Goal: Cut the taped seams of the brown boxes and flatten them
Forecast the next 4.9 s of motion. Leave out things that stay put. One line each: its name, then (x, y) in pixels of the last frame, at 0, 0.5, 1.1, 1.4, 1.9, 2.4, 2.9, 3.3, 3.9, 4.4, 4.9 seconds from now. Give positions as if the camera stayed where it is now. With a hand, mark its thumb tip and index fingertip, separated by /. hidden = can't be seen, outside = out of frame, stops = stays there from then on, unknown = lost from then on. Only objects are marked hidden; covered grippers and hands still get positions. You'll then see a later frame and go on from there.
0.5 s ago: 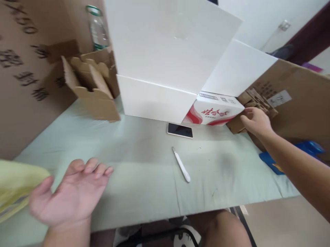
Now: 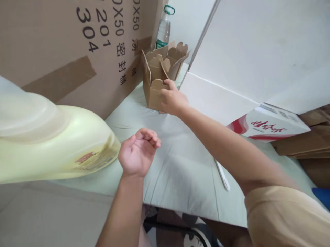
small brown box with torn seam: (157, 84) (189, 134) (209, 162) (210, 164) (211, 181) (199, 149) (208, 150) (200, 161) (197, 159) (199, 161) (201, 161)
left hand: (132, 134)/(148, 140) (140, 130)/(144, 125) (186, 144)/(194, 135) (200, 150)/(203, 150) (205, 152)/(202, 144) unknown
right hand: (162, 104)/(158, 99) (231, 155)/(224, 157) (258, 180)/(247, 170) (253, 184)/(252, 169) (259, 198)/(241, 183) (245, 193)/(228, 169) (240, 180)/(232, 167) (230, 197)/(226, 179) (224, 199)/(218, 178) (227, 197)/(231, 179) (229, 195)/(224, 180)

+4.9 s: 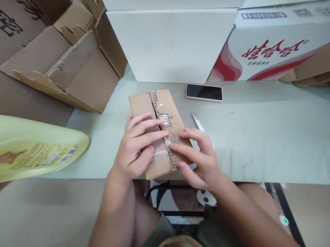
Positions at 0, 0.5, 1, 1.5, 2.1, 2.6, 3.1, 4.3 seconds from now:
white utility knife: (199, 126) (201, 131) (215, 129) (213, 147) (207, 194) (186, 207) (202, 213) (196, 131)
left hand: (148, 144)/(167, 135) (151, 149)/(165, 142) (150, 149)/(169, 144) (148, 148)/(169, 145) (150, 148)/(169, 144) (151, 148)/(170, 144) (152, 148)/(169, 144) (151, 150)/(165, 140)
right hand: (181, 162)/(171, 149) (205, 137)/(204, 125) (215, 131)/(208, 119) unknown

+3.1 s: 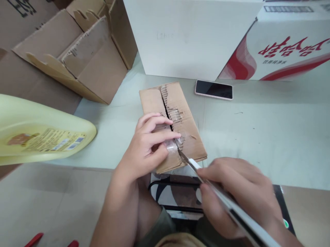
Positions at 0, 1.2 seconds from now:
white utility knife: (227, 202) (206, 127)
right hand: (205, 180)/(205, 187) (210, 132)/(203, 121)

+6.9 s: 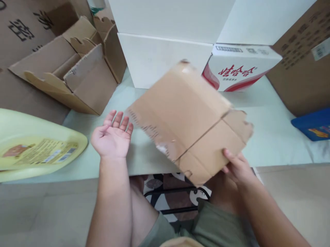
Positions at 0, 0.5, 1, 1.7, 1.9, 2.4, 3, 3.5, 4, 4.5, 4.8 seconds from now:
small brown box with torn seam: (188, 122) (308, 82) (253, 87) stops
small brown box with clear tape: (70, 75) (70, 75) (70, 75) (70, 75) (74, 76) (95, 86) (170, 137) (168, 143) (167, 137) (167, 132) (162, 138)
left hand: (106, 122)/(112, 113) (116, 121)/(121, 118) (117, 114)/(124, 113) (77, 127)/(88, 128) (73, 127)/(84, 128) (68, 136)/(71, 133) (114, 123)/(130, 121) (140, 122)/(147, 117) unknown
right hand: (225, 150)/(221, 151) (297, 120)/(289, 127) (263, 93)/(269, 90) (118, 104)/(108, 99) (51, 90)/(58, 97) (86, 98)/(89, 102) (186, 143)/(205, 126) (204, 147)/(191, 129) (191, 153)/(184, 129) (198, 146)/(190, 142) (189, 150)/(184, 150)

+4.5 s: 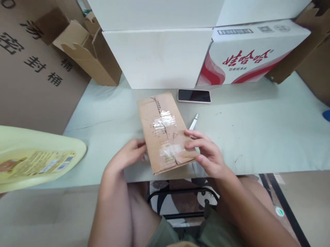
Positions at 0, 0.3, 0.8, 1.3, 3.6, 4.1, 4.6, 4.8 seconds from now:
white utility knife: (193, 124) (193, 124) (193, 124) (189, 134) (208, 200) (199, 154) (194, 130) (186, 150)
small brown box with clear tape: (166, 134) (161, 141) (164, 141) (164, 140) (167, 140) (167, 140) (167, 140) (171, 138)
left hand: (152, 141)/(150, 147) (141, 135)/(136, 116) (142, 134)/(140, 122) (142, 133)/(140, 123) (143, 132)/(142, 122) (143, 133)/(141, 122) (142, 130)/(142, 120) (144, 135)/(146, 125)
right hand: (195, 155)/(186, 149) (185, 160)/(180, 158) (188, 158)/(182, 157) (188, 150)/(190, 147) (210, 200)/(208, 205) unknown

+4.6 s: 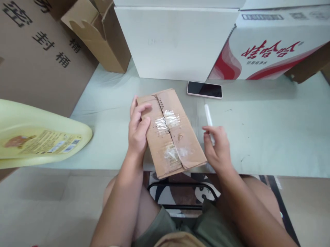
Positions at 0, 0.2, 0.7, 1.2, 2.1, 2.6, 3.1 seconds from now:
white utility knife: (209, 121) (198, 141) stops
small brown box with clear tape: (172, 133) (175, 132) (172, 133) (175, 127) (164, 108) (165, 106) (172, 111)
left hand: (151, 118)/(151, 108) (154, 123)/(155, 114) (156, 132)/(155, 120) (177, 159)/(165, 124) (139, 122)/(127, 116) (134, 117)/(140, 115) unknown
right hand: (209, 135)/(204, 131) (199, 140)/(194, 134) (200, 149)/(188, 137) (199, 147)/(191, 130) (194, 147)/(197, 125) (188, 147)/(189, 126) (196, 140)/(197, 125)

